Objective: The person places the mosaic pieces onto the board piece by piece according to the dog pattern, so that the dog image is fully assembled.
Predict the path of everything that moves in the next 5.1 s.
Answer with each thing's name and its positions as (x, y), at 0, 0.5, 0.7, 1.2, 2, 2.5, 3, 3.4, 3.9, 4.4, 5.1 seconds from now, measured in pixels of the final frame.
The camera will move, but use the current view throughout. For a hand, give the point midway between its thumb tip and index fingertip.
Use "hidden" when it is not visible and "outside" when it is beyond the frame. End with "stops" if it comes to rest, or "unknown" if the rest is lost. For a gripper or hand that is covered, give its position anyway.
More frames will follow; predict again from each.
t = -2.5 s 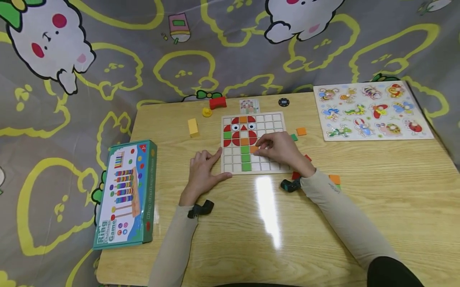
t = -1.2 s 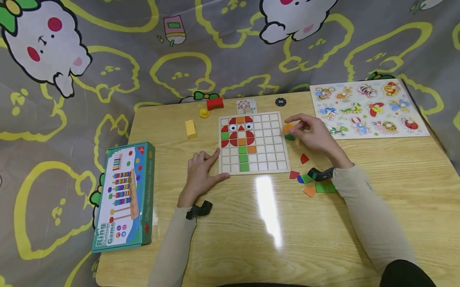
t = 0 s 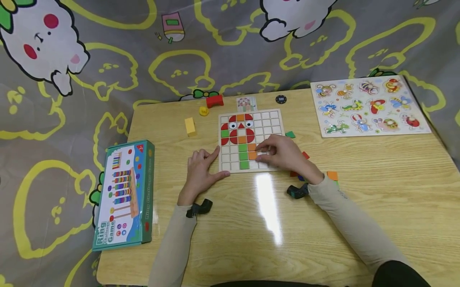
orange square tile: (332, 175) (332, 175) (334, 176) (333, 171) (278, 140) (261, 147) stops
orange square tile: (310, 189) (310, 189) (310, 189) (310, 189) (310, 189) (310, 189) (310, 189) (310, 189) (309, 188) (306, 189) (279, 146)
right hand: (266, 154) (323, 165) (336, 171) (336, 170) (284, 142) (266, 148) (271, 147) (316, 160) (316, 189) (314, 189) (286, 149)

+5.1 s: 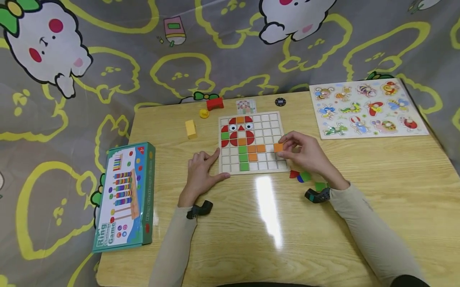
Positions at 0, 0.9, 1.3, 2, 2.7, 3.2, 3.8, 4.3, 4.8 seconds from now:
orange square tile: (278, 147) (262, 157) stops
light green square tile: (306, 176) (306, 176) (306, 176) (314, 169) stops
dark green quarter-circle tile: (290, 137) (290, 137) (290, 137) (290, 137) (290, 137) (294, 140) (293, 142) (285, 140) (269, 147)
right hand: (286, 150) (272, 156) (311, 163) (317, 170) (298, 136) (299, 139) (297, 142) (290, 140) (276, 147)

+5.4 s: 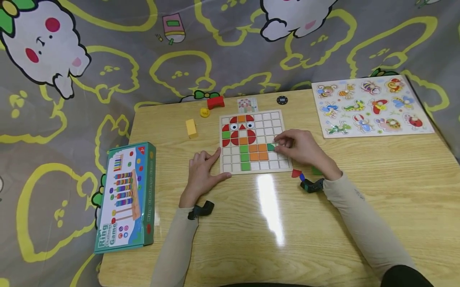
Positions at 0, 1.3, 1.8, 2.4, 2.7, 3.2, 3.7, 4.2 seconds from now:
light green square tile: (317, 171) (306, 151) (274, 156) stops
light green square tile: (324, 187) (324, 187) (324, 187) (324, 187) (324, 187) (324, 187) (324, 187) (317, 170)
light green square tile: (336, 188) (336, 188) (336, 188) (336, 188) (336, 188) (336, 188) (336, 188) (332, 174)
right hand: (283, 146) (309, 150) (279, 158) (280, 157) (280, 157) (298, 154) (330, 188) (323, 171)

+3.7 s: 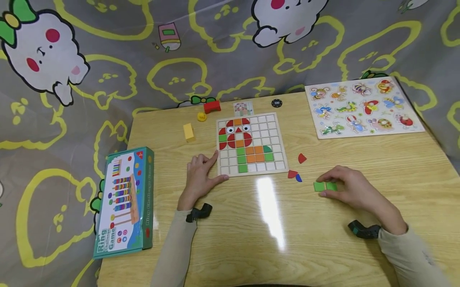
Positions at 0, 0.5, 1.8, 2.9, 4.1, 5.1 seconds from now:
light green square tile: (319, 187) (312, 170) (271, 166) stops
light green square tile: (331, 187) (326, 173) hidden hidden hidden hidden
red quarter-circle tile: (292, 175) (292, 175) (292, 175) (293, 173) (275, 130) (254, 127)
right hand: (325, 187) (318, 171) (289, 161) (300, 174) (282, 126) (261, 126)

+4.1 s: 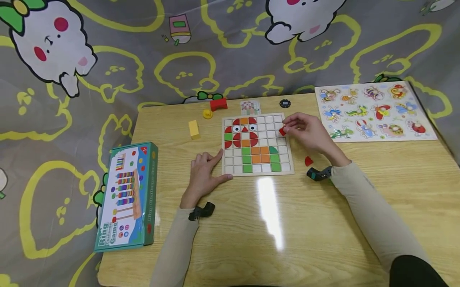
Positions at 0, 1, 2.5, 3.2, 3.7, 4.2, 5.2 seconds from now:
light green square tile: hidden hidden (325, 162) (265, 133) stops
red quarter-circle tile: (282, 131) (261, 127) stops
right hand: (290, 127) (268, 126) (330, 159) (273, 132) (273, 134) (301, 137) (312, 155)

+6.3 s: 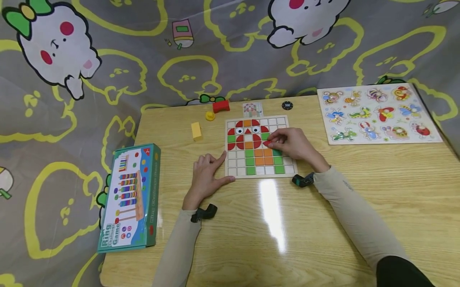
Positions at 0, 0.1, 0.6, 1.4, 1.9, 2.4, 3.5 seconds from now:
blue semicircle tile: (316, 179) (316, 179) (316, 179) (316, 178) (315, 173) (294, 147) (285, 153)
right hand: (276, 143) (275, 143) (294, 141) (324, 179) (321, 172) (301, 147) (293, 151)

